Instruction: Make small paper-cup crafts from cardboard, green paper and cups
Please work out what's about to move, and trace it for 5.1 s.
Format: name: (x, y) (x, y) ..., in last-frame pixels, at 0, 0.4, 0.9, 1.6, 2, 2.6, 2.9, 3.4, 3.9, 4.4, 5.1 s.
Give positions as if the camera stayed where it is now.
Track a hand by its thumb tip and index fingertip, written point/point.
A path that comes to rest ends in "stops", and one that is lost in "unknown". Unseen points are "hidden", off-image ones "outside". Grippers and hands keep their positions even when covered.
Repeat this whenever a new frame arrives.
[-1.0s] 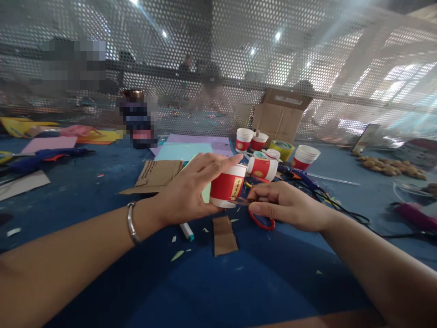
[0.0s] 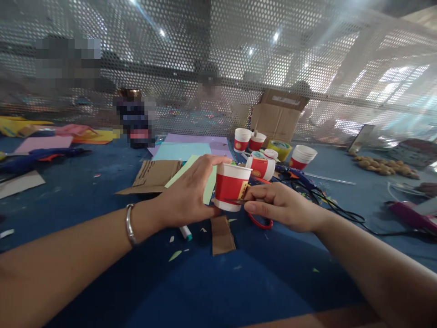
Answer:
left hand: (228, 208)/(234, 162) (227, 207)/(236, 154) (224, 203)/(239, 152) (225, 206)/(234, 154) (229, 206)/(241, 157) (221, 199)/(242, 157) (223, 197)/(241, 155) (225, 193)/(239, 153) (226, 193)/(233, 156) (229, 198)/(245, 168) (229, 195)/(243, 166)
right hand: (245, 208)/(255, 217) (252, 204)/(261, 217) (252, 201)/(261, 215) (253, 201)/(258, 215) (246, 206)/(257, 217) (240, 205)/(250, 215) (240, 202)/(250, 212) (239, 201)/(249, 211) (241, 202)/(250, 211) (236, 212)/(240, 216) (235, 207)/(240, 217)

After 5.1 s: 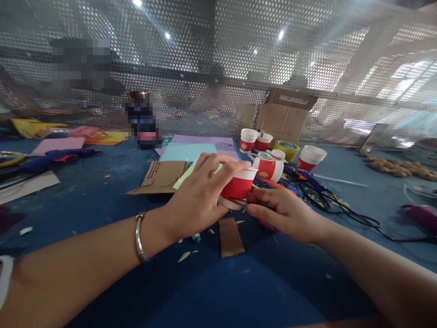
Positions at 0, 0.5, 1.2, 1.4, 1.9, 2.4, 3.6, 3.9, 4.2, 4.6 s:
red and white paper cup: (239, 185) (240, 187) (242, 175) (241, 176) (251, 193) (266, 166) (310, 153) stops
white paper cup base: hidden hidden (233, 192) (231, 193) (240, 210) (240, 193) (235, 186) (235, 181) (242, 181) (246, 192)
small metal scissors: (244, 203) (243, 204) (248, 190) (258, 191) (266, 173) (289, 160) (324, 143) (302, 141) (255, 174) (257, 177)
left hand: (239, 196)/(253, 167) (233, 197)/(253, 167) (232, 194)/(230, 189) (230, 196)/(229, 189) (229, 201)/(234, 204) (228, 195)/(230, 197) (236, 195)/(232, 167) (238, 191)/(233, 162) (246, 190)/(244, 169) (257, 207)/(242, 181)
right hand: (246, 209)/(249, 218) (243, 209)/(246, 217) (250, 197)/(259, 203) (257, 200)/(266, 203) (268, 180)/(269, 179) (278, 171)/(279, 169) (320, 148)/(324, 151) (292, 148)/(294, 152) (249, 182)/(251, 184) (255, 184)/(258, 191)

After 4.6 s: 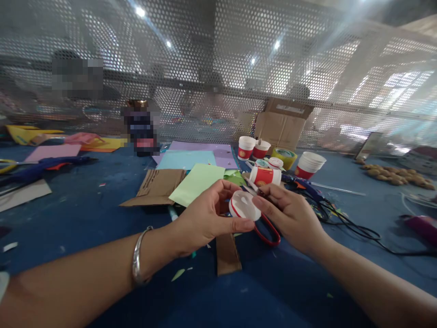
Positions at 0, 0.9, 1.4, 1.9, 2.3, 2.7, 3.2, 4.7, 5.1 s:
small metal scissors: (255, 190) (254, 198) (259, 200) (261, 200) (262, 200) (264, 200) stops
left hand: (256, 223)/(240, 195) (254, 226)/(229, 192) (257, 229)/(234, 194) (257, 229)/(237, 196) (258, 232)/(239, 199) (258, 228)/(240, 195) (256, 225)/(237, 199) (251, 215)/(252, 199) (251, 211)/(257, 200)
right hand: (253, 198)/(256, 204) (256, 205)/(263, 219) (258, 205)/(266, 220) (261, 205)/(270, 221) (262, 208)/(276, 223) (263, 207)/(276, 222) stops

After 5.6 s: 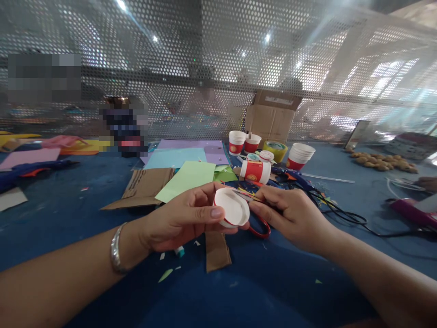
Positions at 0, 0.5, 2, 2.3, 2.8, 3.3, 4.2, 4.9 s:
white paper cup base: (231, 208) (228, 199) (224, 207) (224, 207) (224, 212) (224, 215) (221, 213) (221, 220)
small metal scissors: (251, 196) (250, 193) (246, 197) (245, 198) (244, 201) (243, 204) (244, 202) (241, 208)
left hand: (229, 212)/(240, 198) (228, 194)/(238, 188) (232, 209)/(228, 196) (232, 211)/(228, 196) (235, 213)/(230, 199) (233, 217)/(233, 203) (235, 213)/(231, 206) (234, 221)/(231, 214)
right hand: (250, 203)/(265, 216) (250, 199)/(262, 211) (246, 206)/(262, 215) (246, 207)/(264, 217) (246, 210)/(263, 217) (245, 211)/(265, 218) (246, 210)/(268, 219) (243, 215)/(262, 222)

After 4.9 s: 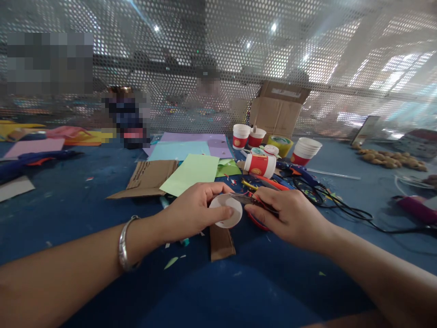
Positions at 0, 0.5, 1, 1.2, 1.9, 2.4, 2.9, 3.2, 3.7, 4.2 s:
white paper cup base: (226, 210) (224, 212) (225, 212) (226, 213) (227, 217) (226, 220) (224, 201) (230, 203) (245, 211) (234, 189)
small metal scissors: (247, 200) (246, 202) (245, 202) (246, 202) (245, 206) (246, 207) (254, 180) (247, 195) (254, 190) (249, 196)
left hand: (239, 212)/(236, 206) (236, 216)/(235, 209) (235, 216)/(236, 209) (236, 216)/(236, 208) (238, 222)/(239, 213) (237, 224)/(236, 216) (237, 212)/(240, 196) (246, 213)/(242, 196) (247, 216)/(250, 193) (236, 195)/(240, 183)
right hand: (248, 207)/(267, 214) (249, 209)/(269, 217) (248, 210)/(268, 217) (248, 210)/(269, 217) (248, 214)/(267, 219) (247, 213)/(263, 220) (252, 186)/(265, 199) (242, 204)/(252, 208) (245, 201)/(254, 204) (247, 201)/(262, 213)

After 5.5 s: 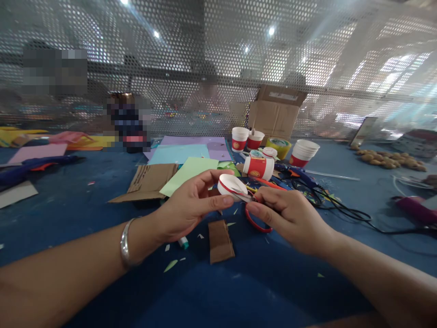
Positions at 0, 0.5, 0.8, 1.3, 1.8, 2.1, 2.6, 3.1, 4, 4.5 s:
white paper cup base: (232, 188) (232, 190) (232, 190) (231, 194) (232, 195) (224, 185) (228, 190) (222, 182) (220, 180) (230, 194)
small metal scissors: (247, 198) (249, 199) (249, 197) (259, 180) (249, 191) (248, 191) (245, 200) (246, 199) (246, 199) (245, 204)
left hand: (238, 199)/(235, 177) (238, 198)/(236, 181) (239, 199)/(237, 185) (238, 204)/(232, 178) (241, 209)/(229, 183) (234, 190)/(220, 174) (238, 199)/(225, 179) (235, 196)/(217, 170) (232, 195)/(214, 168) (240, 207)/(224, 179)
right hand: (247, 204)/(264, 219) (249, 205)/(267, 218) (249, 203)/(270, 218) (256, 186)/(269, 203) (245, 197)/(258, 208) (246, 198)/(261, 212) (243, 206)/(260, 217) (245, 205)/(265, 218) (245, 205)/(265, 218) (242, 211)/(260, 221)

